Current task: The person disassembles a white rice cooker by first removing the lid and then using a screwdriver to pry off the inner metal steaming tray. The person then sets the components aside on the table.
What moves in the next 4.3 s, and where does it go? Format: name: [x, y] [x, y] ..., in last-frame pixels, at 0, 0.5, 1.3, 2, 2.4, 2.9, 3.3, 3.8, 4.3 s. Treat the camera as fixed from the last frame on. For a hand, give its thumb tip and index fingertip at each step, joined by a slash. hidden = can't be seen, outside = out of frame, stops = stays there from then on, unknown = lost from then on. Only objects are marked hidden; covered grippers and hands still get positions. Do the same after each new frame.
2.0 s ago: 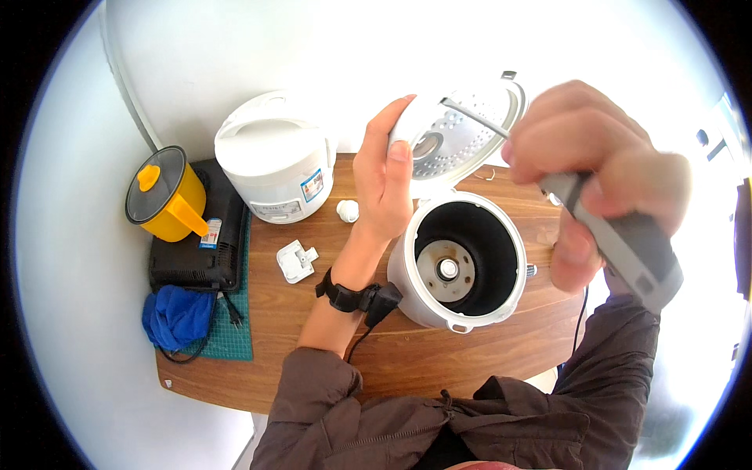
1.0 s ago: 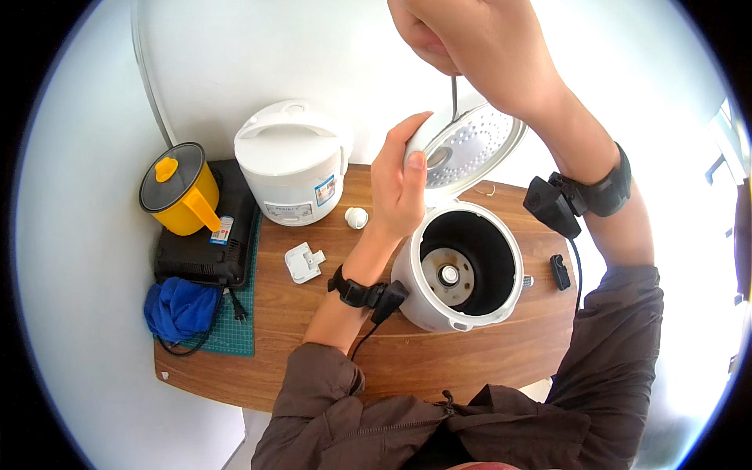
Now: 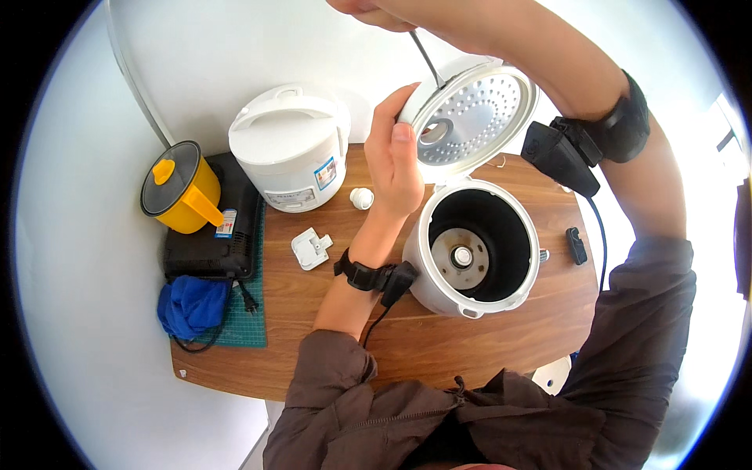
gray-handled screwdriver: [423, 52] [441, 54] [521, 241] [536, 1] [437, 70] [438, 64] [444, 72] [547, 171] [530, 218]
white rice cooker with hinged lid and dimpled metal plate: [472, 229] [477, 228] [464, 238] [473, 243] [474, 241] [478, 242] [477, 244] [464, 245] [459, 249]
left hand: [403, 123]/[413, 87] [402, 124]/[413, 90] [404, 122]/[412, 94] [412, 125]/[419, 94] [425, 127]/[413, 94] [440, 133]/[418, 96] [442, 131]/[422, 96] [445, 129]/[424, 93] [448, 126]/[427, 93]
right hand: outside outside [468, 201]/[483, 191] [469, 1]/[484, 13] outside outside outside [508, 179]/[528, 145] [471, 244]/[495, 192]

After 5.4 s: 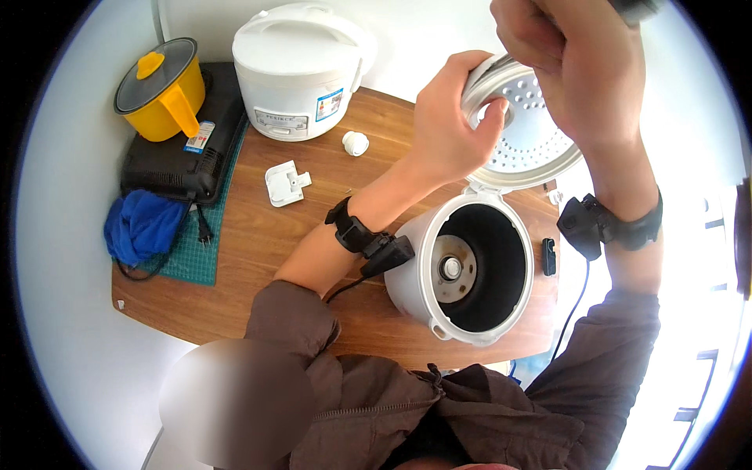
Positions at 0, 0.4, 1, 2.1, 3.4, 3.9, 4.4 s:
gray-handled screwdriver: [623, 9] [646, 173] [663, 173] [644, 173] [482, 186] [652, 125] [673, 100]
white rice cooker with hinged lid and dimpled metal plate: [464, 247] [465, 246] [474, 247] [488, 254] [496, 268] [507, 261] [500, 258]
left hand: [500, 103]/[490, 61] [495, 138]/[487, 91] [500, 145]/[494, 104] [493, 126]/[498, 100] [431, 134]/[444, 122] [483, 107]/[488, 101] [472, 86]/[482, 82]
right hand: outside/[566, 7] [582, 134]/[597, 150] [600, 130]/[615, 156] [614, 156]/[605, 162] [462, 184]/[481, 168] [645, 71]/[651, 120] [628, 49]/[621, 91]

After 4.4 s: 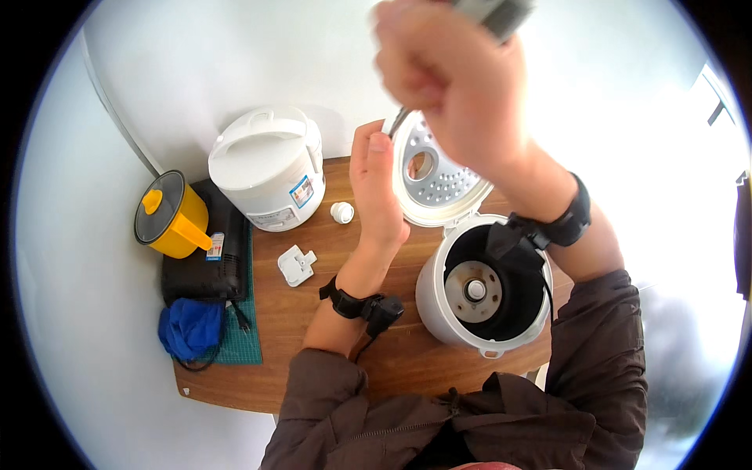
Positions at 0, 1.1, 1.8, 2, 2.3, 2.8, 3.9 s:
gray-handled screwdriver: [476, 12] [541, 98] [559, 97] [645, 129] [560, 128] [640, 143] [481, 68]
left hand: [377, 132]/[394, 120] [399, 157]/[412, 141] [421, 179]/[425, 150] [410, 169]/[417, 148] [418, 175]/[424, 149] [423, 183]/[427, 153] [388, 158]/[408, 148]
right hand: [383, 25]/[416, 63] [668, 100]/[647, 143] unknown

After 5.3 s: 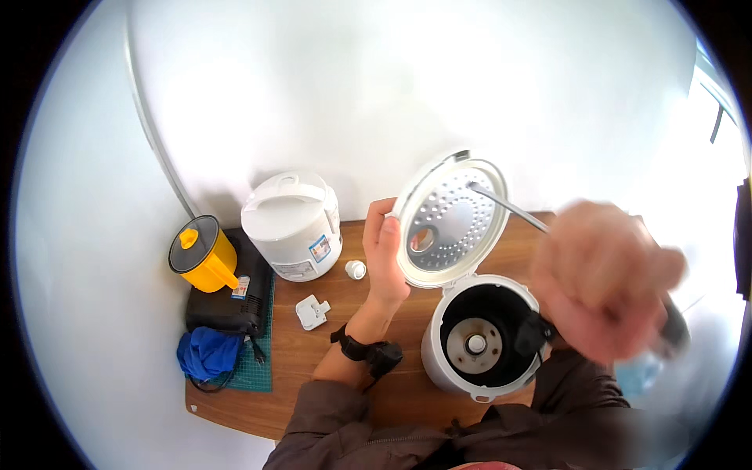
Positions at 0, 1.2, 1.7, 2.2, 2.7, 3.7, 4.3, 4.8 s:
gray-handled screwdriver: [535, 222] [617, 225] [597, 221] [592, 208] [587, 201] [550, 179] [542, 189] [596, 236]
white rice cooker with hinged lid and dimpled metal plate: [479, 320] [519, 307] [500, 313] [495, 312] [503, 312] [527, 318] [529, 323] [520, 325]
left hand: [388, 224]/[404, 207] [459, 172]/[446, 161] [403, 159]/[397, 146] [396, 160]/[386, 142] [413, 167]/[404, 148] [479, 195]/[466, 165] [499, 191]/[492, 169] [481, 200]/[478, 173]
right hand: [636, 281]/[618, 286] [643, 204]/[621, 220] [620, 202]/[604, 217] [620, 187]/[602, 203] [615, 180]/[599, 198] [590, 128]/[592, 152] [614, 149]/[613, 174] [615, 221]/[607, 232]

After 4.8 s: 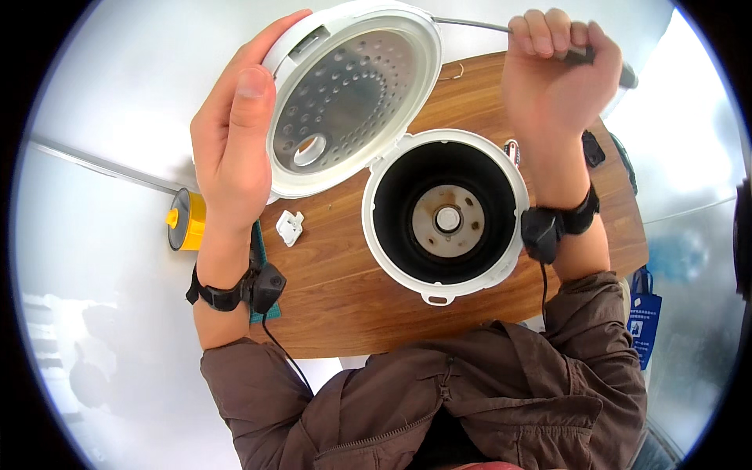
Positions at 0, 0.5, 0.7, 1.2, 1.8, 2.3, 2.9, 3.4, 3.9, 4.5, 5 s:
gray-handled screwdriver: [570, 53] [484, 8] [487, 13] [571, 70] [562, 31] [589, 98] [580, 65] [585, 82] [578, 27] [492, 26] [477, 9]
white rice cooker with hinged lid and dimpled metal plate: [439, 202] [455, 200] [459, 201] [467, 201] [467, 206] [460, 208] [465, 211] stops
left hand: [251, 69]/[296, 28] [279, 68]/[328, 26] [267, 71]/[317, 27] [294, 94]/[311, 34] [285, 114]/[313, 46] [283, 130]/[314, 59] [291, 139]/[311, 62] [322, 147]/[335, 67] [327, 129]/[354, 57] [330, 104]/[361, 43] [308, 81]/[349, 35]
right hand: [595, 29]/[585, 45] outside outside [591, 53]/[549, 51] [569, 9]/[550, 28] [612, 77]/[571, 78] [591, 45]/[559, 56] [601, 58]/[575, 74] outside/[573, 21] outside outside

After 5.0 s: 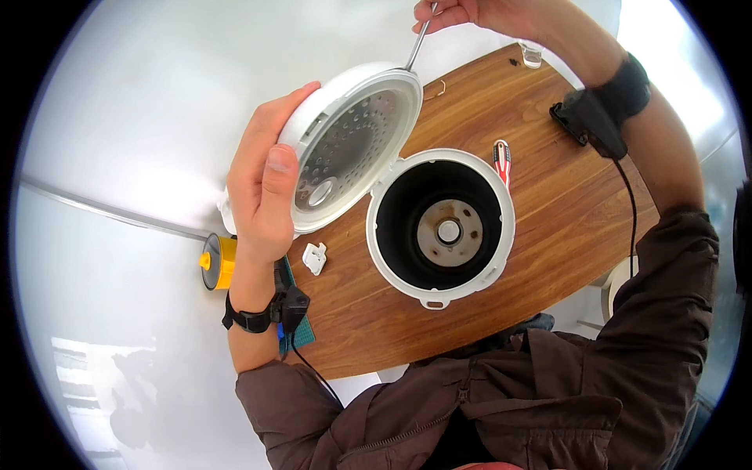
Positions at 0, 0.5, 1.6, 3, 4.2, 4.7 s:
gray-handled screwdriver: [421, 35] [558, 68] [416, 295] hidden hidden hidden
white rice cooker with hinged lid and dimpled metal plate: [436, 216] [426, 218] [366, 243] [416, 233] [407, 217] [385, 217]
left hand: [285, 142]/[314, 93] [260, 130]/[300, 88] [291, 112]/[323, 78] [280, 76]/[314, 61] [262, 85]/[292, 72] [253, 92]/[283, 74]
right hand: outside [599, 40]/[542, 54] [366, 240]/[390, 226] [184, 65]/[240, 70] [223, 2]/outside outside

